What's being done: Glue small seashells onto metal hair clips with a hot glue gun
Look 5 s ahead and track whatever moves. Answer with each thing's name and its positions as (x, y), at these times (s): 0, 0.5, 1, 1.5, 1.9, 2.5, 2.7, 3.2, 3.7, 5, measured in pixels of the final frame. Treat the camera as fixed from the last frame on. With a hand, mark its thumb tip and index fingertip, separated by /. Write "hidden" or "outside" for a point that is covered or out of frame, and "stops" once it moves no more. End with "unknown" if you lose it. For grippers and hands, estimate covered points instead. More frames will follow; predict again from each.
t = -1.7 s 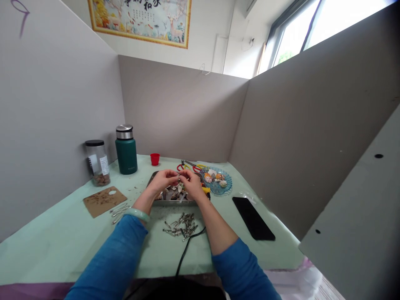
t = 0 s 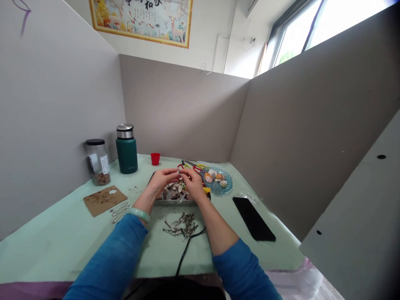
small gray seashell: hidden hidden hidden hidden (170, 176) (177, 176) (177, 175) (178, 176) (179, 174) (181, 174)
left hand: (181, 174)/(180, 171) (177, 175)/(177, 174) (165, 186)/(170, 182) (162, 188)/(165, 184) (172, 180)/(172, 176) (176, 174)/(176, 171) (176, 172)/(178, 172) (178, 175)/(178, 170) stops

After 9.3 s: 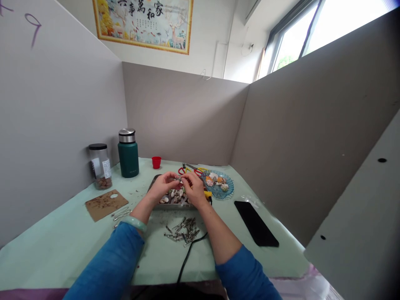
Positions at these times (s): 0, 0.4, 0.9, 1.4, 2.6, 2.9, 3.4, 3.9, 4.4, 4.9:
yellow hot glue gun: (208, 194) (208, 194) (208, 194) (192, 189) (191, 174) (189, 176) stops
small gray seashell: (179, 178) (179, 177) (178, 176) (170, 174) (167, 170) (168, 171) (169, 172) (169, 172) (169, 175) (169, 176)
left hand: (181, 181)/(178, 178) (180, 180)/(179, 178) (179, 177)/(178, 177) (173, 173)/(171, 175) (168, 170)/(168, 170) stops
right hand: (184, 179)/(180, 179) (184, 179)/(181, 179) (184, 178)/(181, 177) (191, 197)/(195, 186) (187, 184)/(185, 187) (184, 187)/(183, 189) (182, 189)/(183, 193) stops

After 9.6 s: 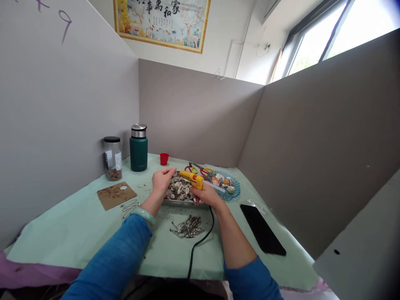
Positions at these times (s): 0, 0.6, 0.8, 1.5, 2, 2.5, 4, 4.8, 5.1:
yellow hot glue gun: (195, 179) (196, 177) (195, 185) (195, 191) stops
small gray seashell: (176, 172) (174, 171) (174, 170) (189, 176) stops
left hand: (176, 169)/(175, 170) (176, 168)/(174, 169) (176, 166)/(175, 168) (190, 173)/(190, 174) (189, 174)/(191, 174) (192, 181)/(192, 173) (193, 182)/(192, 175) (191, 177)/(190, 173) (192, 177)/(189, 173)
right hand: (190, 189)/(193, 195) (192, 187)/(193, 191) (192, 191)/(196, 188) (194, 177)/(193, 182) (193, 179)/(193, 181) (193, 179)/(193, 181) (195, 181)/(193, 183) (193, 179)/(194, 174) (192, 180)/(192, 176)

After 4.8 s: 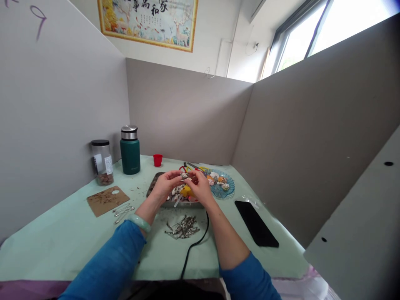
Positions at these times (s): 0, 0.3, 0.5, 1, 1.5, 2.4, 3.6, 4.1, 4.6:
right hand: (186, 179)/(187, 174) (185, 180)/(185, 176) (186, 180)/(186, 176) (186, 182)/(184, 177) (186, 183)/(184, 176) (186, 181)/(184, 175) (187, 177)/(186, 180) (188, 178)/(185, 186) (186, 180)/(186, 180)

